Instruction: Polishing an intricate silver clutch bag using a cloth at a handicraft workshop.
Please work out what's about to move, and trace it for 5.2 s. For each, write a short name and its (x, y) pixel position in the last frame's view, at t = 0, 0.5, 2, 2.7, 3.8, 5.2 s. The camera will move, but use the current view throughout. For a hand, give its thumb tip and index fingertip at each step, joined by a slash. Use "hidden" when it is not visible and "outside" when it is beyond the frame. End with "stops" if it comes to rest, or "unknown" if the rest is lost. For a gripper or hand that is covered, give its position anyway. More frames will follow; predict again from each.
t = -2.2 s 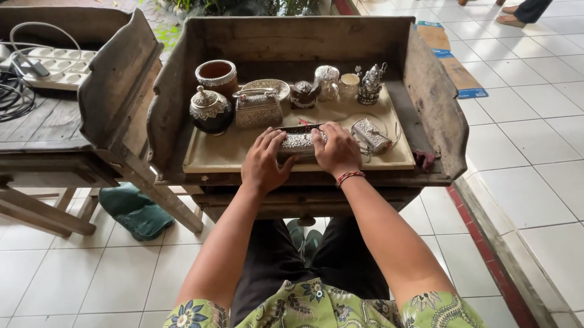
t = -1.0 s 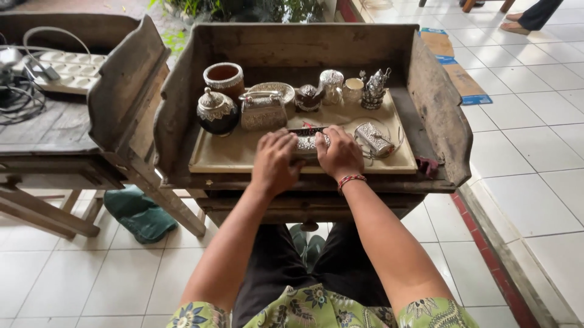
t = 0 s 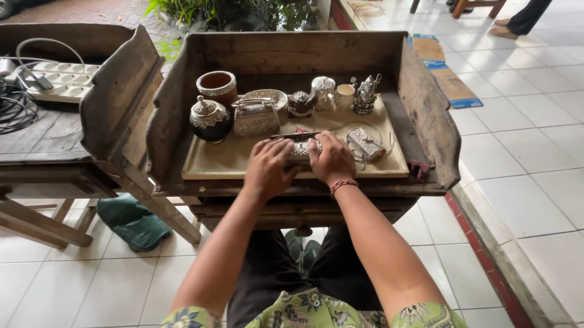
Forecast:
ornate silver clutch bag with red tag: (297, 148) (297, 148) (299, 146) (300, 128) (302, 113) (307, 81)
maroon polishing cloth: hidden hidden hidden hidden (284, 105) (292, 84)
left hand: (299, 171)/(294, 144) (287, 169)/(282, 143) (299, 167)/(291, 142) (301, 154)/(291, 120) (296, 128)/(295, 112) (298, 82)/(275, 70)
right hand: (310, 141)/(316, 138) (311, 140)/(316, 137) (310, 140)/(317, 136) (310, 120)/(316, 118) (303, 125)/(313, 105) (304, 98)/(315, 76)

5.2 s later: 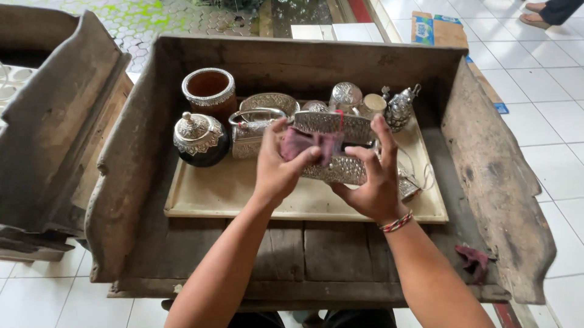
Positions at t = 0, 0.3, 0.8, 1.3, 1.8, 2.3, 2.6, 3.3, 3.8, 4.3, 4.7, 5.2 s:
ornate silver clutch bag with red tag: (332, 149) (321, 143) (330, 155) (324, 155) (329, 157) (332, 156) (328, 157) (332, 159) (323, 161) (327, 158) stops
maroon polishing cloth: (308, 146) (302, 154) (319, 163) (318, 164) (314, 168) (318, 166) (317, 169) (311, 171) (315, 172) (327, 175) stops
left hand: (318, 150)/(283, 118) (310, 160)/(276, 122) (328, 173)/(301, 149) (322, 164)/(297, 150) (312, 166)/(301, 158) (323, 160)/(306, 155) (314, 164)/(300, 156) (317, 170)/(310, 166) (322, 173)/(298, 163) (331, 171)/(303, 157) (329, 171)/(300, 160) (326, 173)/(304, 164)
right hand: (325, 172)/(347, 150) (339, 177)/(356, 137) (353, 154)/(371, 131) (344, 153)/(360, 131) (353, 152)/(366, 135) (352, 151)/(365, 135) (354, 154)/(365, 135) (359, 152)/(368, 136) (343, 157)/(353, 137) (344, 160)/(362, 137) stops

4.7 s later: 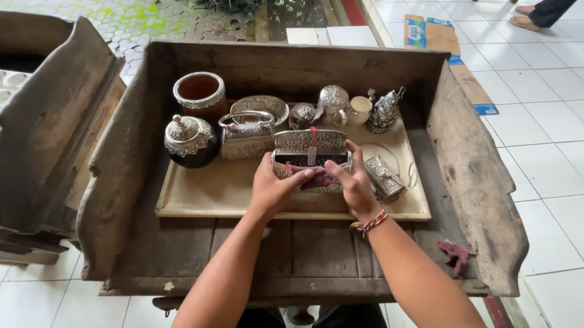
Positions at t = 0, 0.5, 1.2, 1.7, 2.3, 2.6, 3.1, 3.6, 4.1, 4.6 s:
ornate silver clutch bag with red tag: (311, 160) (312, 162) (322, 155) (327, 154) (317, 160) (325, 157) stops
maroon polishing cloth: (311, 176) (308, 178) (310, 169) (326, 172) (316, 179) (305, 173) (303, 173) (306, 177) (311, 175) (312, 174)
left hand: (313, 171)/(286, 161) (310, 173)/(289, 165) (319, 159)/(305, 155) (330, 161)/(306, 153) (325, 170)/(298, 161) (316, 171)/(307, 161) (312, 165)/(308, 159) (318, 169)/(310, 161) stops
right hand: (327, 162)/(341, 141) (330, 161)/(343, 141) (336, 157)/(351, 138) (342, 159)/(362, 132) (324, 167)/(350, 132) (332, 164)/(354, 135) (338, 164)/(359, 136) (331, 166)/(354, 134) stops

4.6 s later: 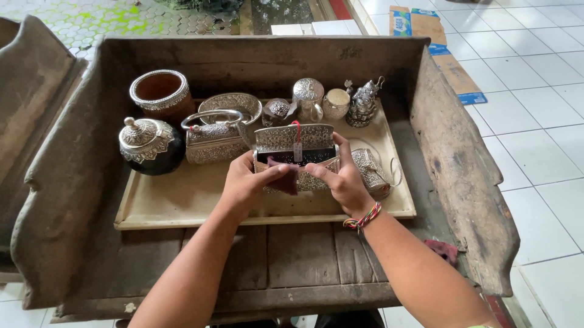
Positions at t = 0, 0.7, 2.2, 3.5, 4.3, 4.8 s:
maroon polishing cloth: (283, 176) (284, 180) (270, 180) (286, 184) stops
right hand: (306, 166)/(328, 133) (312, 165)/(325, 137) (307, 163)/(313, 149) (300, 170)/(307, 151) (305, 168)/(312, 150) (296, 172)/(308, 154)

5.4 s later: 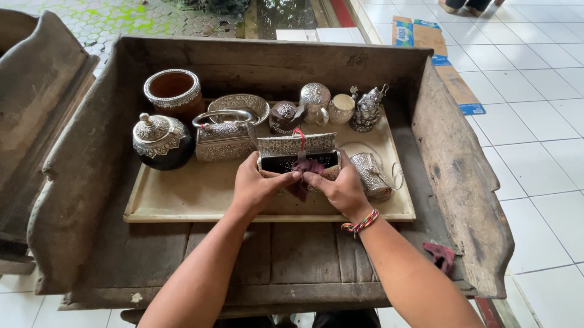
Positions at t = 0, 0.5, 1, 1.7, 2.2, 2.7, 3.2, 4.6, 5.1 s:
maroon polishing cloth: (305, 176) (301, 180) (313, 178) (315, 179) (306, 180) (307, 181) (303, 181) (305, 181) (314, 183)
left hand: (304, 177)/(282, 167) (267, 150)/(260, 145) (280, 156)/(264, 145) (278, 155)/(261, 145) (280, 154)/(262, 144) (281, 155)/(263, 145) (279, 153)/(264, 145) (267, 150)/(264, 146) (279, 153)/(266, 145)
right hand: (298, 173)/(315, 151) (300, 175)/(311, 152) (313, 172)/(312, 162) (310, 172)/(309, 157) (305, 172)/(311, 155) (305, 171)/(311, 154) (299, 177)/(308, 156) (303, 178)/(320, 168) (300, 181)/(306, 167)

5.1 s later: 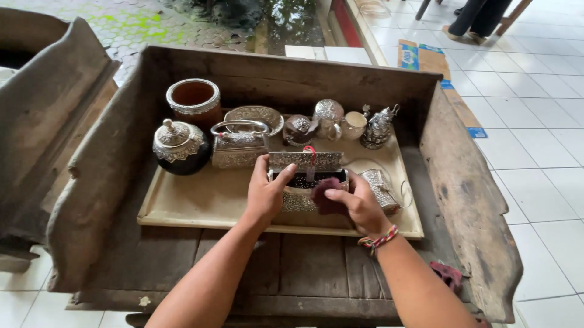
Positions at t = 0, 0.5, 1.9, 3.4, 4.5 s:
ornate silver clutch bag with red tag: (307, 180) (307, 180) (307, 182) (308, 185) (319, 191)
maroon polishing cloth: (328, 196) (331, 194) (321, 197) (310, 201) (327, 215)
left hand: (294, 165)/(281, 157) (289, 164)/(278, 159) (292, 166)/(279, 160) (294, 169)/(282, 160) (305, 187)/(295, 157)
right hand: (315, 194)/(321, 180) (318, 192)/(322, 180) (321, 192)/(343, 170) (305, 196)/(310, 199) (323, 210)/(324, 205)

